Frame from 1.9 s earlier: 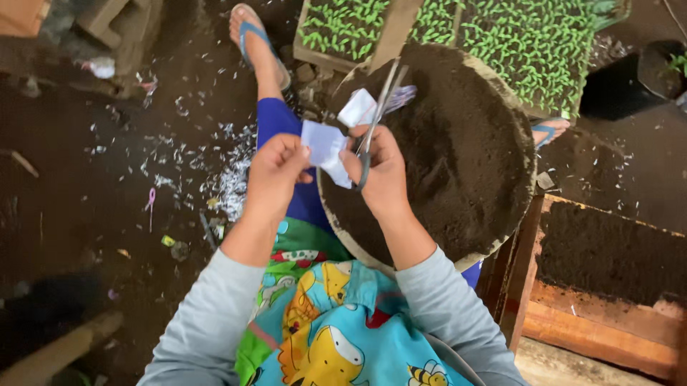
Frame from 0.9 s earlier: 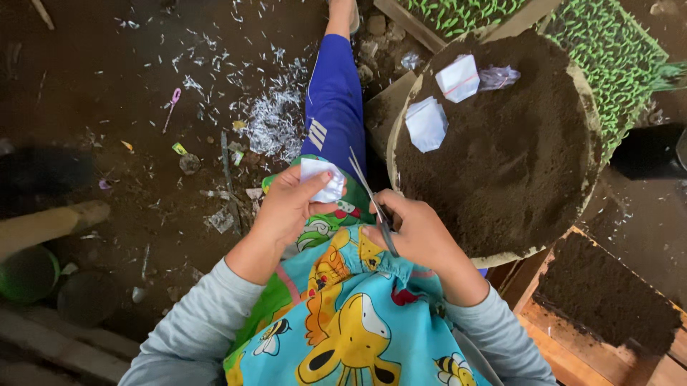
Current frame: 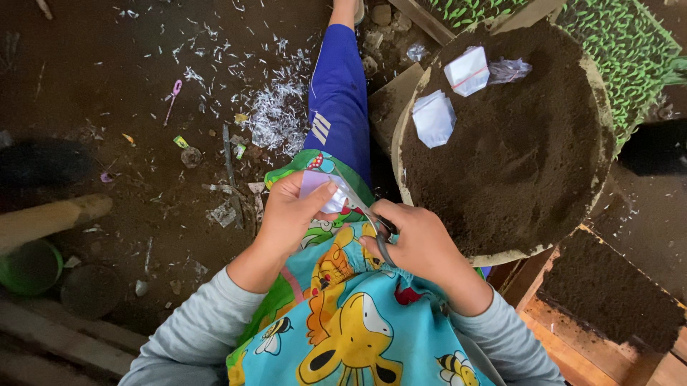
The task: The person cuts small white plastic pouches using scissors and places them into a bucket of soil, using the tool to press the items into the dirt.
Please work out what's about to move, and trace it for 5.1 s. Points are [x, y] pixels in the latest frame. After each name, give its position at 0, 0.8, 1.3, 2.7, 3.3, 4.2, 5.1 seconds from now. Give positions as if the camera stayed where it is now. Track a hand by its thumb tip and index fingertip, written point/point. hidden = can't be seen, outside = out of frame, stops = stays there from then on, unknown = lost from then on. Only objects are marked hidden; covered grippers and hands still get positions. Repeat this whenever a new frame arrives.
black-handled scissors: [368, 216] [361, 214] [360, 214] [353, 213] [355, 160] [340, 157] [356, 209]
small stack of white plastic pouches: [324, 191] [319, 197] [312, 196] [307, 198] [291, 178] [316, 185] [308, 189]
left hand: [336, 187]/[335, 184] [332, 191]/[330, 191] [328, 190]/[326, 187] [323, 193]/[319, 191] [303, 170]/[301, 167] [336, 194]/[338, 174] [326, 182]/[324, 183]
right hand: [364, 235]/[370, 222] [359, 234]/[367, 227] [358, 234]/[368, 227] [347, 227]/[355, 219] [318, 197]/[329, 170] [333, 186]/[332, 155] [354, 231]/[361, 217]

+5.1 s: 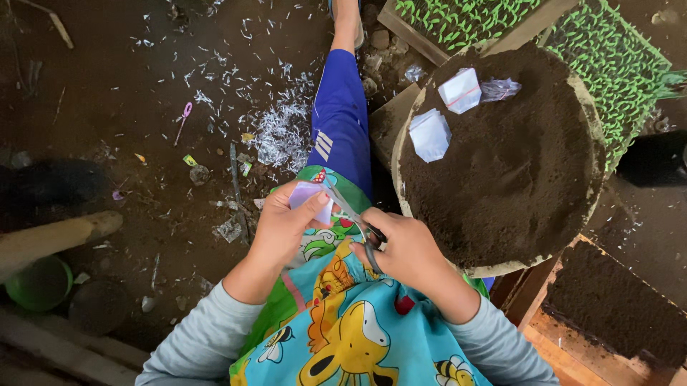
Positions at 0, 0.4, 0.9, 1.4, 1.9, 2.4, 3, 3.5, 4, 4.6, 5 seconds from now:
black-handled scissors: [356, 220] [351, 221] [350, 223] [350, 225] [349, 226] [344, 223] [328, 218] [388, 259] [454, 288] [485, 248] [453, 230]
small stack of white plastic pouches: [311, 202] [311, 204] [308, 207] [302, 206] [304, 208] [301, 210] [289, 212] [312, 184] [445, 138] hidden hidden
left hand: [328, 195]/[326, 195] [327, 199]/[321, 197] [328, 200]/[322, 202] [323, 198]/[316, 200] [322, 202]/[316, 201] [323, 204]/[316, 203] [309, 207]/[303, 203] [318, 185]/[315, 175] [426, 135]/[453, 123] [498, 246]/[484, 239] [463, 212]/[476, 212]
right hand: [355, 241]/[362, 228] [350, 243]/[357, 232] [347, 241]/[354, 233] [348, 243]/[355, 232] [346, 244]/[351, 230] [341, 238]/[347, 228] [324, 233]/[334, 226] [378, 284]/[386, 253] [436, 309]/[459, 296] [463, 276]/[485, 254] [518, 268]/[514, 253]

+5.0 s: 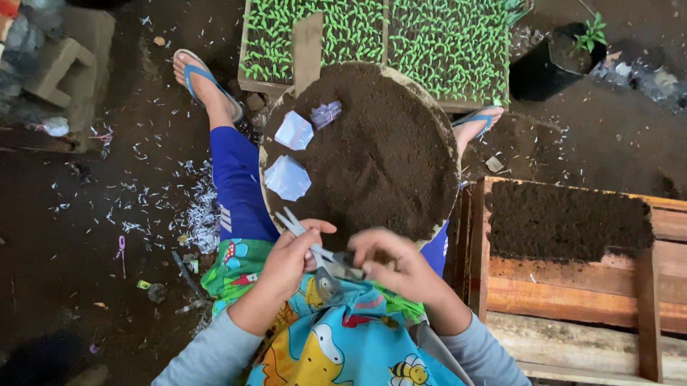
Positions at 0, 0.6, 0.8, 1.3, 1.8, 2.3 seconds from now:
black-handled scissors: [319, 254] [332, 177] [329, 155] [347, 56] [331, 60] [331, 60]
left hand: [319, 235]/[333, 228] [331, 159]/[341, 161] [331, 144]/[342, 146] [324, 183]/[343, 180] [265, 218]/[268, 204] [261, 182]/[246, 163]
right hand: [358, 267]/[351, 256] [328, 194]/[360, 142] [316, 181]/[375, 115] [329, 61]/[356, 28] [291, 167]/[290, 154] [280, 176]/[285, 156]

